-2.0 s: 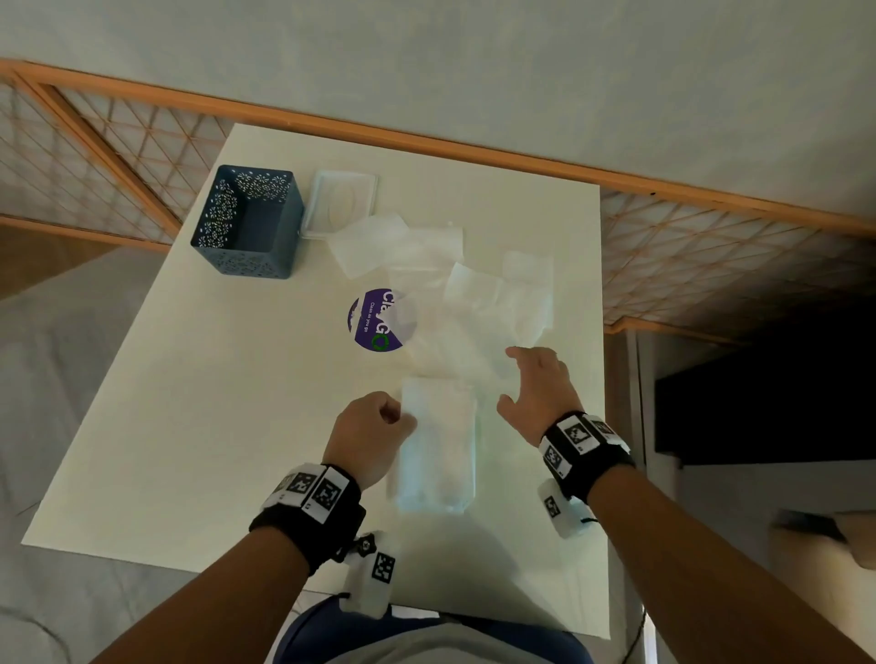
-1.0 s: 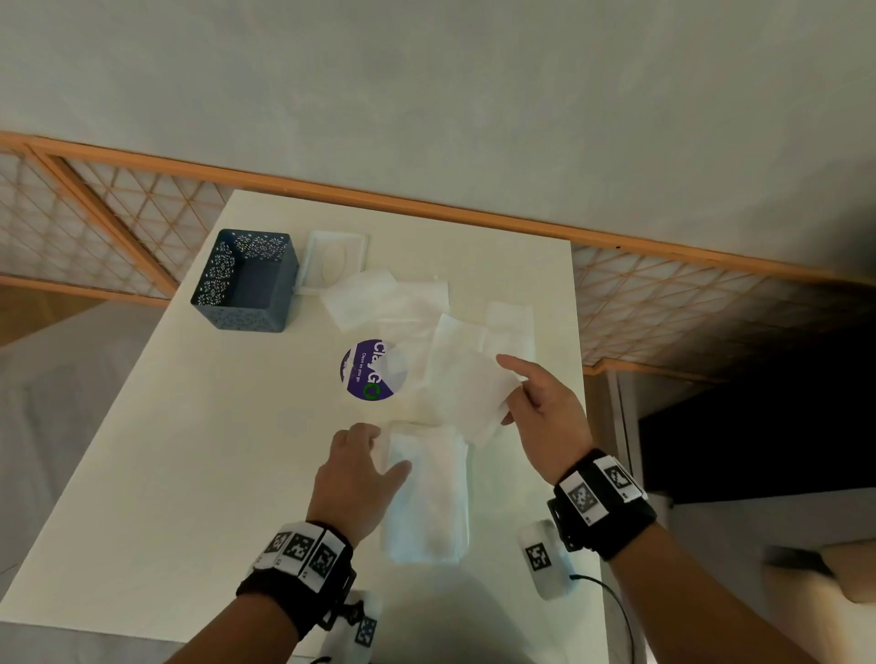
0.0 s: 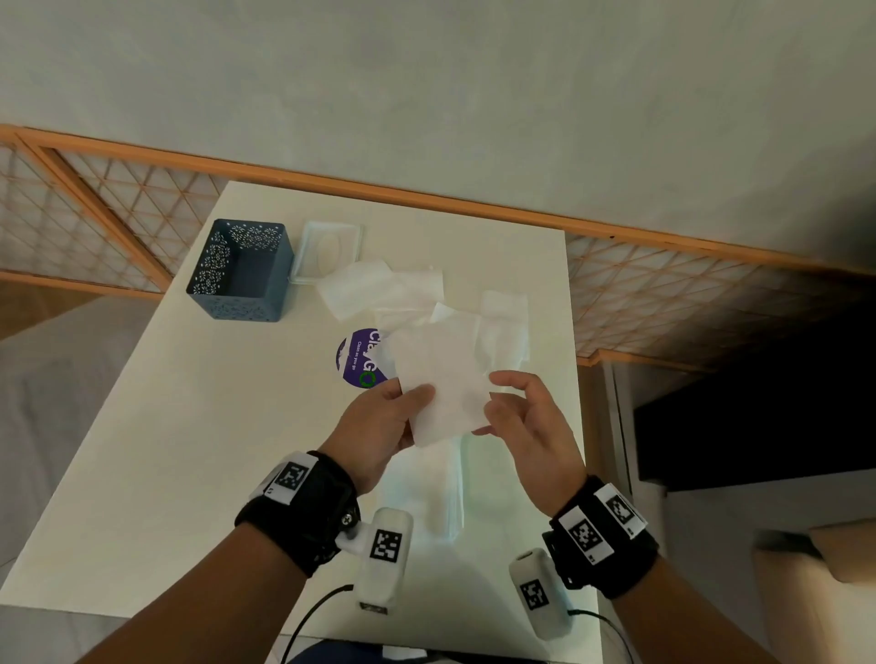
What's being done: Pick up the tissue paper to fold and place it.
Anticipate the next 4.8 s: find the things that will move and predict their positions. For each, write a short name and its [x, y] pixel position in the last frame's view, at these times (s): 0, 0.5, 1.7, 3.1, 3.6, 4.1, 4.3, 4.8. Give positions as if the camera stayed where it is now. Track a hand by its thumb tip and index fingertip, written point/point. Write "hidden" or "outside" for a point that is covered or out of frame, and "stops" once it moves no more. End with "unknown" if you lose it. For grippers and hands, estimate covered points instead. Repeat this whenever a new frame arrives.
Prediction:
white tissue sheet: [441, 379] [428, 467] [421, 466] hidden hidden hidden hidden hidden
white tissue sheet: [493, 340] [493, 340] [461, 332] [453, 347] [439, 348] [426, 396] [416, 432] [412, 470]
left hand: [429, 388]/[442, 381] [406, 466]/[393, 481] [391, 433]/[378, 428] [418, 354]/[427, 340] [431, 361]/[432, 365] [426, 383]/[416, 367] [410, 417]/[396, 408] [396, 470]/[376, 471]
right hand: [492, 403]/[492, 378] [456, 460]/[464, 476] [478, 352]/[482, 356] [504, 334]/[504, 310] [466, 365]/[469, 332] [464, 393]/[470, 397] [451, 427]/[458, 435] [444, 456]/[446, 465]

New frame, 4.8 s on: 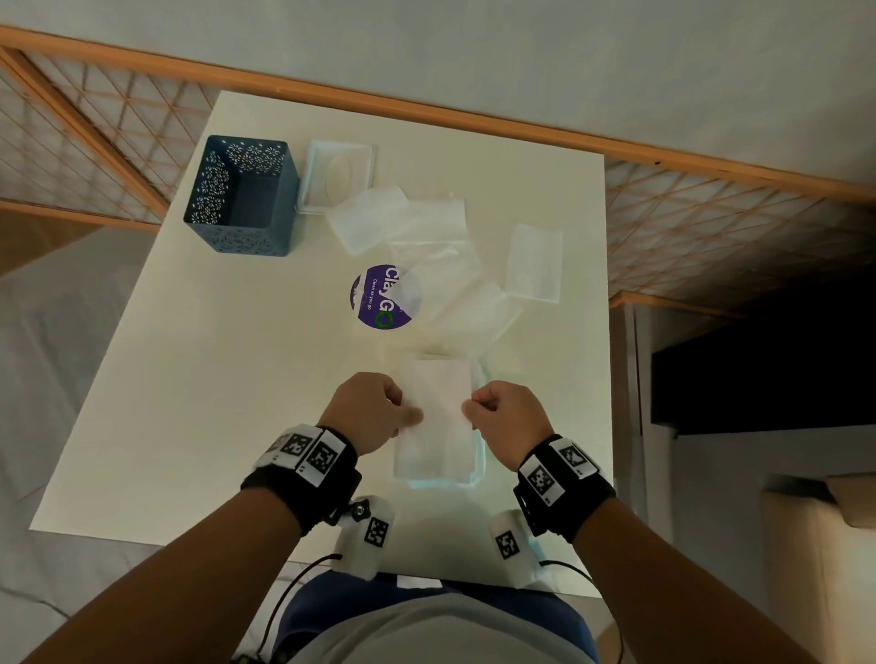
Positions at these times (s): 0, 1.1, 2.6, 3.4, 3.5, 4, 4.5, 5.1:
white tissue sheet: [465, 318] [457, 315] [512, 301] [454, 327] [458, 354] [445, 417] stops
white tissue sheet: [534, 263] [534, 263] [534, 263] [534, 263] [534, 263] [534, 263] [534, 263] [531, 241]
left hand: [418, 415]/[397, 416] [429, 392]/[382, 398] [464, 273]/[464, 274] [443, 309]/[457, 301] [446, 331]/[462, 321] [429, 399]/[408, 398] [433, 404]/[405, 391] [453, 362]/[427, 350]
right hand: [468, 403]/[470, 411] [494, 316]/[500, 322] [540, 263]/[537, 256] [504, 290]/[497, 295] [488, 314]/[480, 331] [467, 395]/[482, 398] [507, 308]/[526, 327] [514, 285]/[519, 278]

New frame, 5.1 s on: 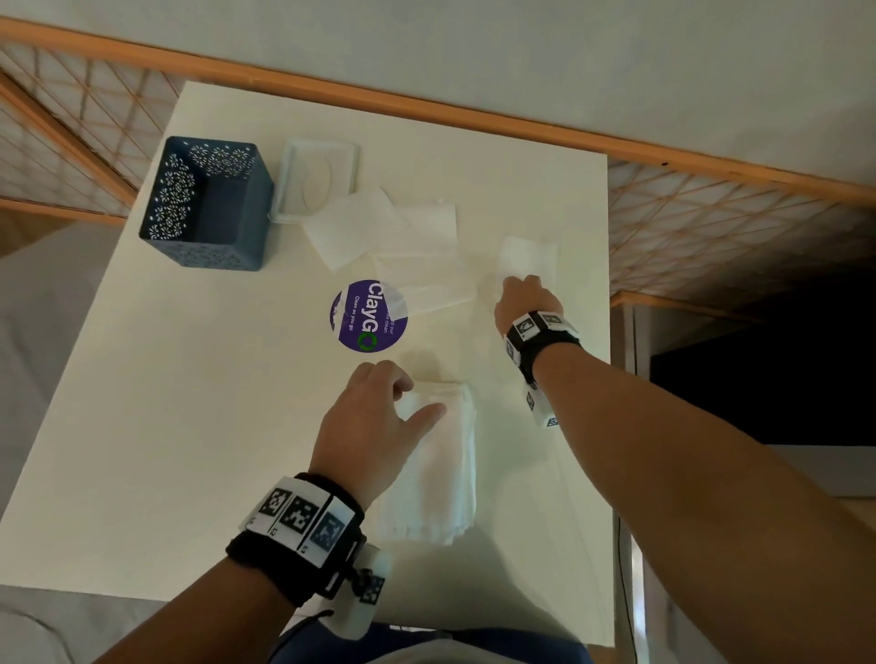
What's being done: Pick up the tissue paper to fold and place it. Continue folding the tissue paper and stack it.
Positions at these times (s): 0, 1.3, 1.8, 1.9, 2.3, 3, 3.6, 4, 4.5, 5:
white tissue sheet: [527, 264] [432, 337] [445, 354] [440, 369] [424, 432] [409, 488] [425, 465] stops
white tissue sheet: [427, 281] [427, 281] [427, 281] [427, 281] [427, 281] [427, 281] [427, 281] [427, 281] [420, 283] [414, 300]
white tissue sheet: [424, 229] [424, 229] [424, 229] [424, 229] [424, 229] [424, 229] [424, 229] [424, 229] [424, 229] [420, 251]
left hand: [438, 405]/[410, 389] [444, 414]/[435, 372] [411, 409]/[426, 407] [414, 415]/[419, 413] [440, 477]/[429, 445] [395, 473]/[384, 432] [396, 455]/[380, 426] [401, 453]/[377, 418] [389, 429]/[371, 406] [394, 393]/[398, 387]
right hand: [508, 303]/[513, 293] [459, 380]/[447, 406] [471, 353]/[443, 401] [452, 365]/[443, 403] [449, 420]/[445, 448] [444, 501]/[466, 510] [464, 497]/[473, 510] [475, 454]/[492, 476] [461, 302]/[459, 284] [457, 300]/[454, 294]

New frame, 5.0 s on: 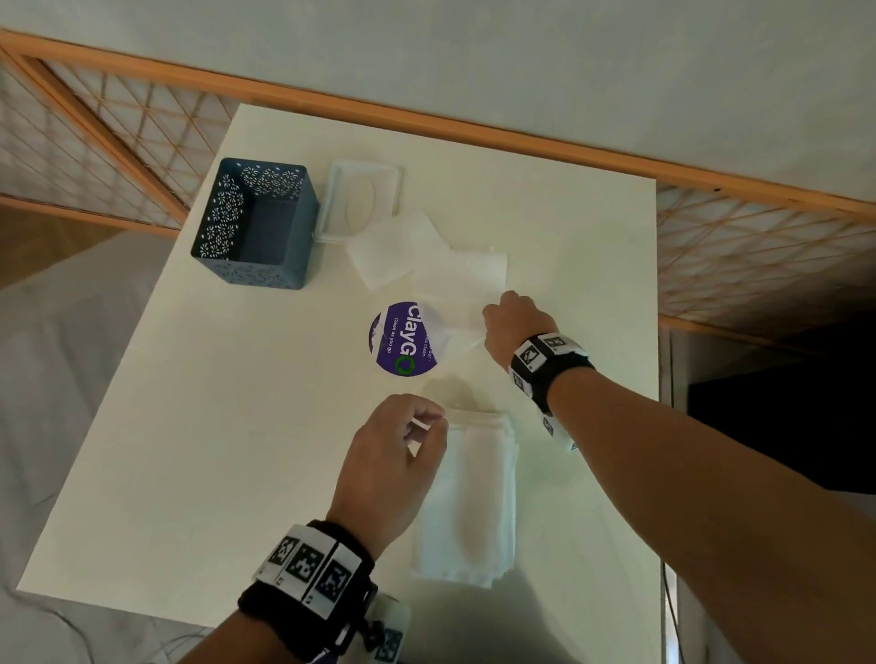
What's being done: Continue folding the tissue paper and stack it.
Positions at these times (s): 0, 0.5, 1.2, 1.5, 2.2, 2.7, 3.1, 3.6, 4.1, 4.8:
white tissue sheet: [454, 324] [514, 353] [509, 463] [485, 471] [498, 518] [489, 517] [493, 527] [456, 539] [468, 512] [475, 482]
white tissue sheet: [463, 275] [498, 294] [590, 413] [567, 457] stops
left hand: [439, 426]/[443, 421] [432, 403]/[435, 399] [469, 375]/[497, 366] [463, 397]/[475, 374] [486, 436]/[494, 418] [458, 442]/[479, 423] [477, 449]/[482, 450] [434, 480]/[413, 450] [432, 470]/[421, 473] [453, 460]/[430, 431]
right hand: [498, 326]/[494, 319] [542, 338]/[543, 338] [579, 419]/[523, 387] [600, 376]/[566, 382] [536, 438]/[525, 438] [541, 462]/[508, 447] [528, 445]/[504, 457] [503, 476]/[508, 486] [504, 460]/[508, 469] [494, 454]/[486, 458]

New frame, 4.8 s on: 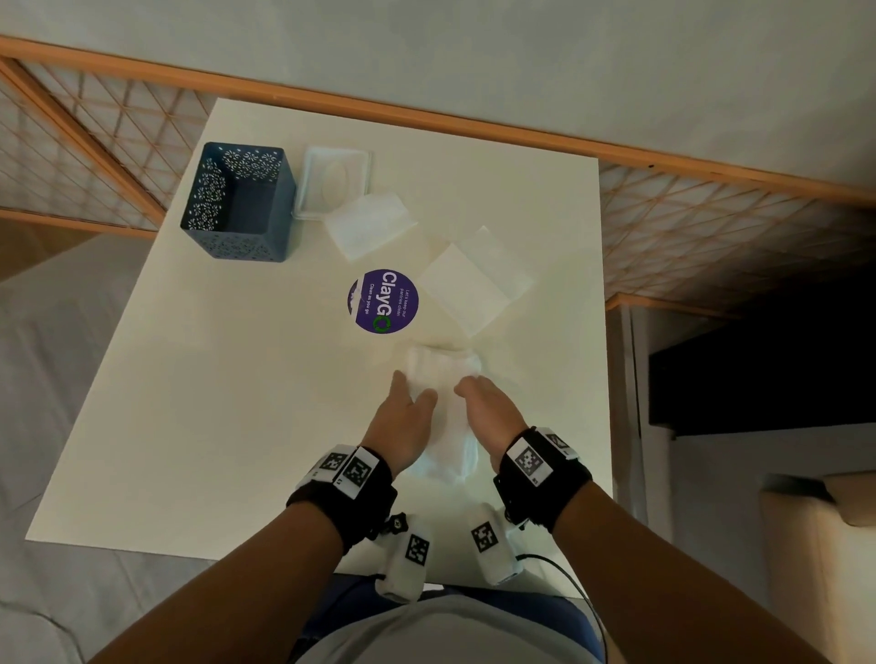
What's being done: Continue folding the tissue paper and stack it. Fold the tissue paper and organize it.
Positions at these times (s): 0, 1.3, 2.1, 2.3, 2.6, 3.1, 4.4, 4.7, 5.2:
white tissue sheet: [476, 279] [471, 254] [424, 327] [426, 372] [430, 411] [435, 399] [442, 406] [442, 406] hidden
white tissue sheet: [370, 226] [370, 226] [370, 226] [370, 226] [370, 226] [370, 226] [376, 195] [386, 245] [407, 360]
left hand: [426, 389]/[406, 371] [423, 352]/[427, 361] [426, 329]/[438, 338] [428, 368]/[431, 392] [420, 409]/[411, 418] [412, 409]/[398, 423] [363, 228]/[361, 233] [387, 269]/[388, 262] [415, 437]/[410, 413]
right hand: [462, 385]/[457, 393] [493, 282]/[499, 286] [476, 351]/[485, 359] [468, 368]/[470, 385] [464, 396]/[489, 412] [460, 389]/[487, 392] [515, 347]/[521, 363] [467, 309]/[467, 322] [415, 367]/[405, 388]

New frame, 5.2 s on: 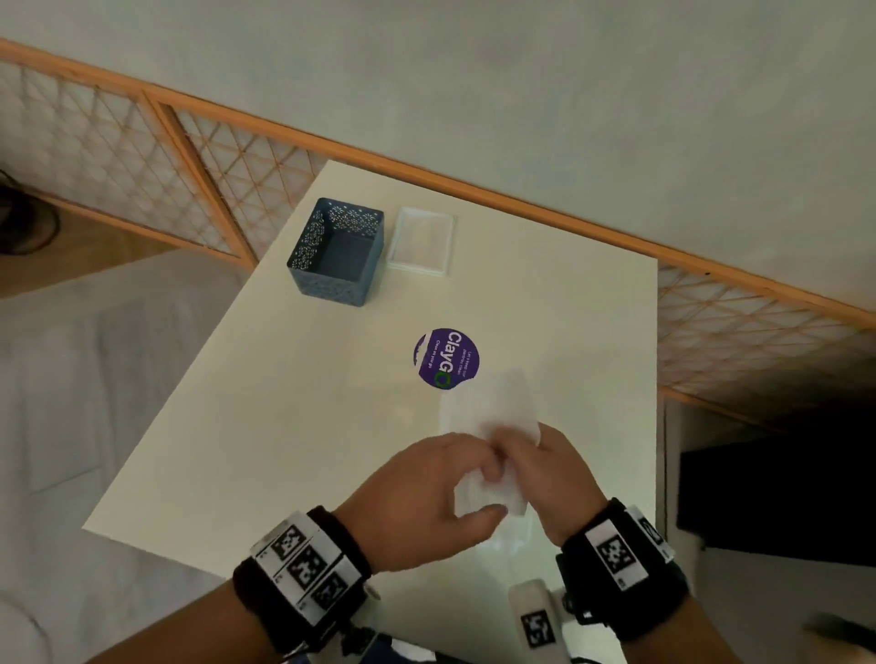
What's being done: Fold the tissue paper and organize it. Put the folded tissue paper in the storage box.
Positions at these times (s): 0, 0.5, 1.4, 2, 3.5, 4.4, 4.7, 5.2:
white tissue sheet: [490, 424] [469, 488] [500, 503] [495, 477] [495, 471] hidden hidden hidden
stack of folded white tissues: [504, 531] [504, 531] [504, 531] [504, 531] [491, 475] [499, 468] [498, 463] [502, 460]
left hand: [498, 503]/[495, 478] [436, 475]/[445, 470] [502, 469]/[492, 503] [480, 454]/[465, 464] [473, 446]/[449, 449] [505, 449]/[483, 451] [508, 432]/[474, 442] [520, 452]/[520, 449]
right hand: [496, 433]/[484, 451] [507, 479]/[496, 475] [518, 465]/[505, 481] [514, 465]/[520, 483] [527, 472]/[530, 483] [514, 476]/[513, 481] [521, 459]/[519, 471] [529, 441]/[539, 445]

